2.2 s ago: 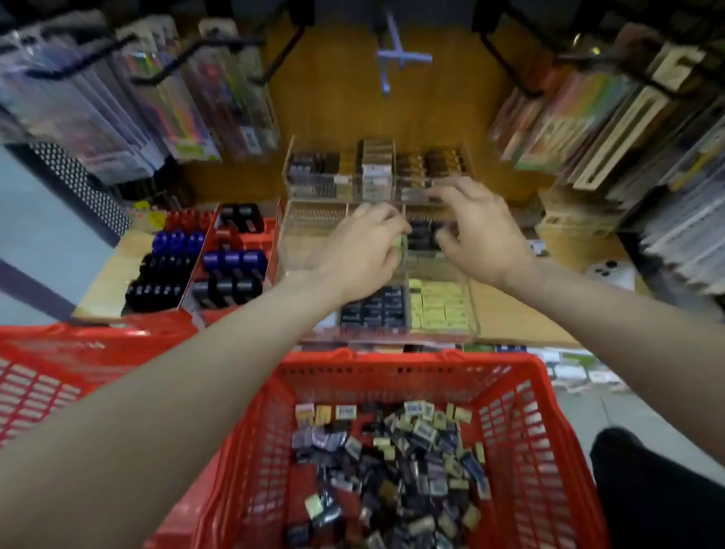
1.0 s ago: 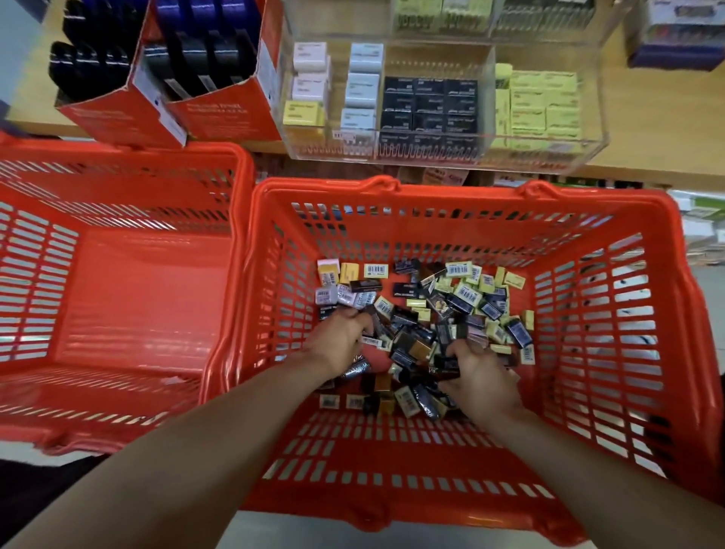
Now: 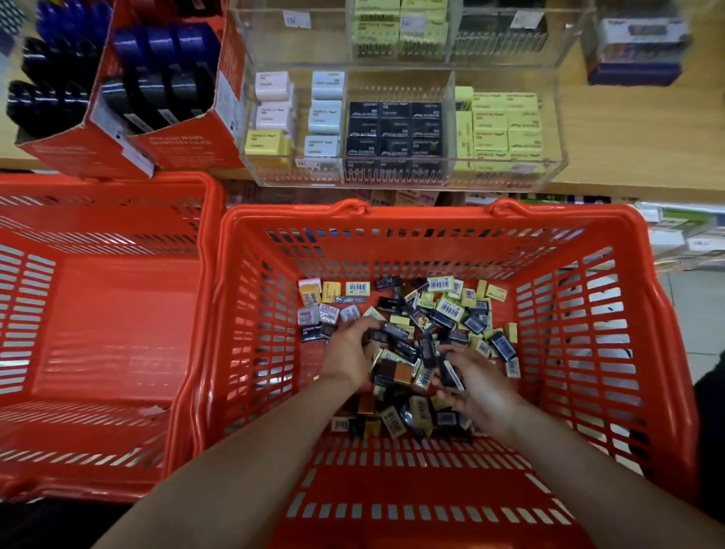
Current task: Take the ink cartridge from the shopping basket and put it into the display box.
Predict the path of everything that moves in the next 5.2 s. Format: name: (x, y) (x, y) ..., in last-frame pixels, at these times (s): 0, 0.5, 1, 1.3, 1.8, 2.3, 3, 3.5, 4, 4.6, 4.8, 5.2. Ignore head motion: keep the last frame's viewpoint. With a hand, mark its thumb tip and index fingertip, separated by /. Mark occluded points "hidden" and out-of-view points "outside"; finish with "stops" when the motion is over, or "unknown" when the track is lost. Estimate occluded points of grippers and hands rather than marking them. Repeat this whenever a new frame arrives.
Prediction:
plain black ink cartridge pack: (451, 372) (447, 332) hidden hidden hidden hidden hidden hidden hidden hidden hidden hidden
dark cartoon-printed cartridge pack: hidden hidden hidden hidden hidden (602, 240) hidden hidden hidden hidden (604, 62) outside
dark cartoon-printed cartridge pack: (377, 336) (407, 287) (385, 271) (373, 281) (367, 326) (377, 249) (349, 273) (407, 251) (416, 202) (498, 313) (457, 265) (463, 205)
left hand: (372, 342)/(378, 323) (410, 306)/(419, 283) (399, 209)/(430, 140) unknown
right hand: (446, 355)/(432, 350) (427, 289)/(422, 289) unknown

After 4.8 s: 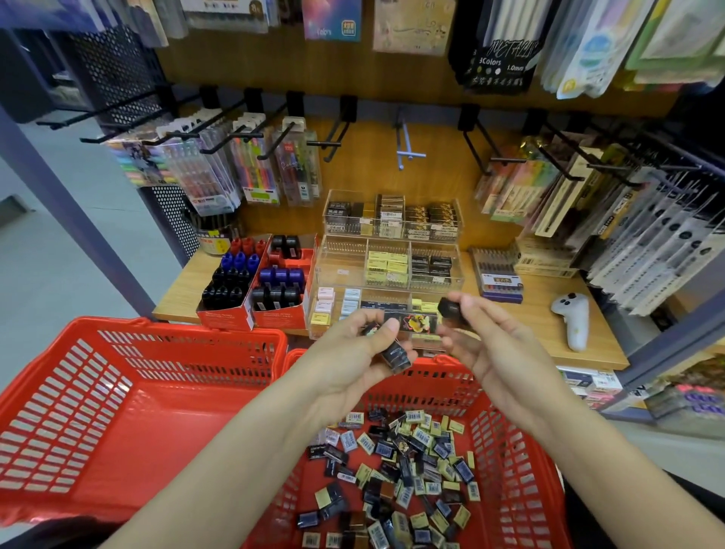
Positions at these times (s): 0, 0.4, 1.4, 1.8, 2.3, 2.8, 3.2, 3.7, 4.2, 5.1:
plain black ink cartridge pack: (451, 310) (437, 391) (480, 338) (442, 304) (424, 254) (424, 257) (435, 257) hidden hidden hidden
dark cartoon-printed cartridge pack: (415, 323) (410, 312) (425, 319) (389, 292) (388, 272) (392, 272) (394, 271) (394, 277) (401, 276) (428, 266)
dark cartoon-printed cartridge pack: (394, 357) (396, 345) (401, 348) (370, 305) (373, 286) (377, 285) (380, 284) (379, 290) (382, 291) (382, 282)
left hand: (399, 326)/(402, 322) (396, 313)/(397, 311) (401, 313)/(405, 303) (381, 282)/(374, 281) (382, 267)/(380, 268) (386, 266)/(379, 266) (389, 265)/(381, 263) (387, 268)/(378, 267) (393, 269)/(388, 267) (386, 277)/(383, 255)
right hand: (456, 305)/(441, 291) (409, 331)/(383, 379) (430, 325)/(430, 306) (430, 309)/(427, 294) (423, 260)/(420, 246) (429, 260)/(427, 251) (448, 251)/(433, 247) (428, 261)/(419, 255) (426, 260)/(431, 257) (447, 264)/(435, 267)

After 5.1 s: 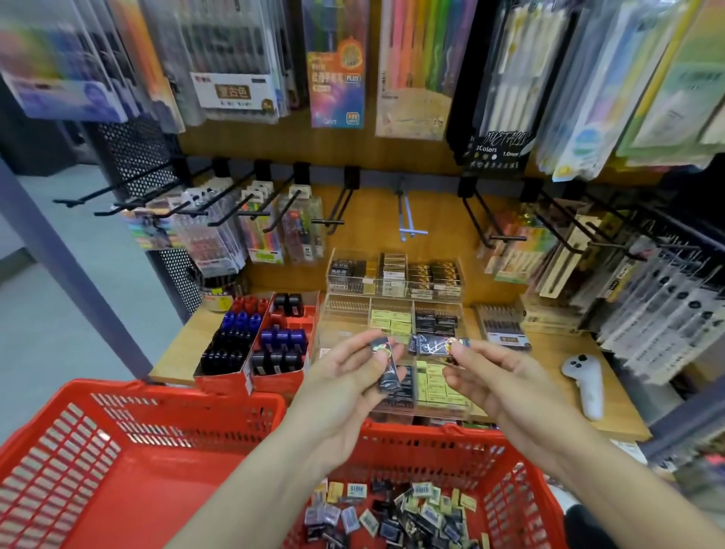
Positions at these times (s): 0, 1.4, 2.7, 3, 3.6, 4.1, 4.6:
dark cartoon-printed cartridge pack: (434, 345) (423, 326) hidden hidden (434, 266) (424, 273) (422, 267)
dark cartoon-printed cartridge pack: (386, 362) (420, 345) (391, 300) (395, 294) (394, 287) (398, 289) (400, 272)
left hand: (390, 358)/(387, 332) (421, 330)/(421, 320) (383, 294)/(388, 289) (384, 288)/(386, 282) (393, 294)/(399, 280) (398, 297)/(403, 283) (404, 271)/(400, 264)
right hand: (453, 347)/(440, 345) (426, 332)/(424, 309) (425, 269)/(424, 267) (409, 263)/(405, 259) (443, 259)/(443, 257) (420, 269)/(428, 267) (429, 262)/(427, 261)

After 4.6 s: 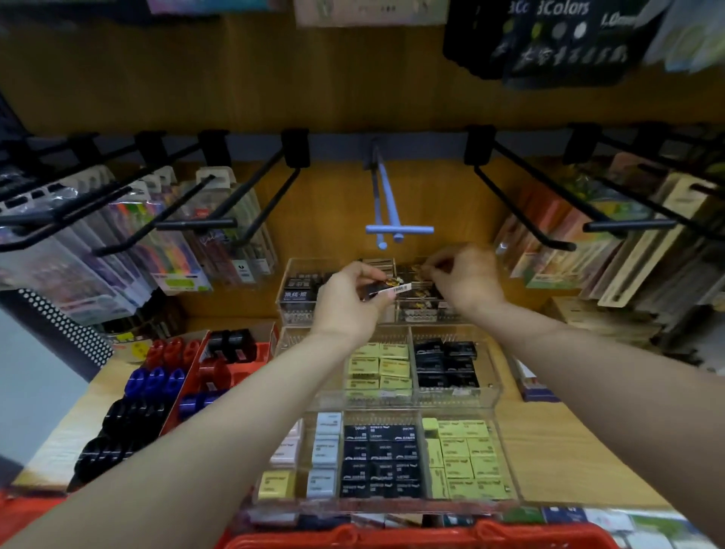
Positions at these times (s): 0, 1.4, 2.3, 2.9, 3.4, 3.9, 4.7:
left hand: (393, 287)/(386, 276) (425, 334)/(437, 331) outside outside outside outside outside
right hand: (428, 266)/(425, 265) (471, 365)/(456, 337) outside outside outside outside outside

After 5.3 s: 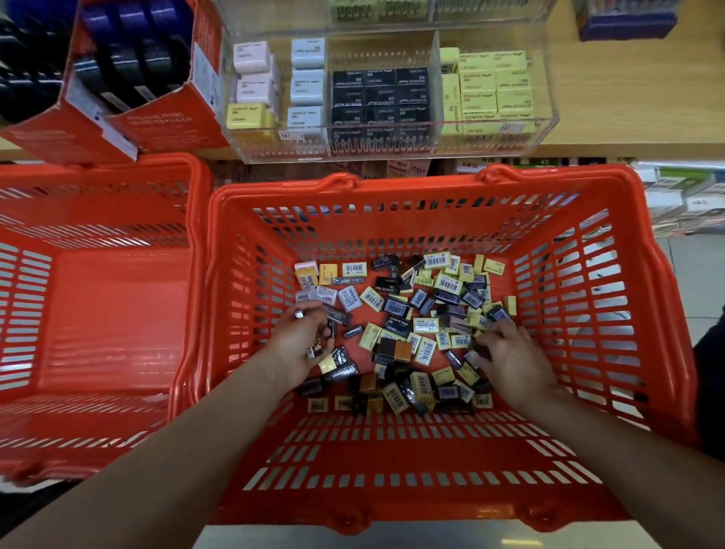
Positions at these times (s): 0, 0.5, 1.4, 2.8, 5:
glossy cartoon-printed cartridge pack: (480, 350) (451, 228) hidden outside hidden
black cartoon-printed cartridge pack: (316, 343) (352, 283) outside outside hidden
left hand: (327, 312)/(327, 305) (400, 203)/(403, 199) outside outside unknown
right hand: (467, 351)/(474, 340) (456, 206)/(412, 204) unknown

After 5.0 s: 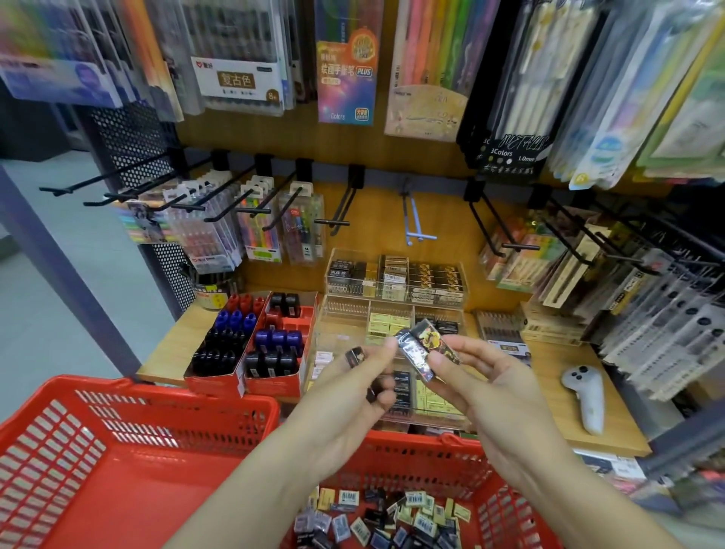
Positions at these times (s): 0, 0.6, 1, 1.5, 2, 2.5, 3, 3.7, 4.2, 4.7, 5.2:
black cartoon-printed cartridge pack: (434, 341) (438, 362) (428, 377) (408, 346) (429, 348) (428, 292) (441, 272) hidden hidden hidden hidden
purplish cartoon-printed cartridge pack: (415, 354) (381, 348) (405, 377) (390, 353) (419, 368) (423, 302) (440, 281) hidden hidden hidden hidden
black and gold cartridge pack: (357, 360) (344, 343) (370, 358) (356, 353) (368, 344) (381, 300) (386, 310) (385, 274) (408, 270) (415, 270) (448, 272)
left hand: (398, 339)/(400, 344) (380, 335)/(384, 342) (423, 370)/(418, 366) (407, 349)/(403, 348) (414, 342)/(406, 345) (411, 295)/(407, 303) (401, 284)/(403, 292) (393, 281)/(388, 272) (413, 280)/(411, 264) (412, 283)/(410, 269) (402, 315)/(403, 272)
right hand: (430, 359)/(436, 341) (443, 352)/(441, 332) (436, 364)/(433, 346) (422, 367)/(421, 344) (429, 361)/(426, 339) (427, 310)/(430, 283) (444, 277)/(442, 259) (426, 282)/(431, 265) (430, 280)/(441, 265) (415, 272)/(411, 279) (449, 272)/(456, 261)

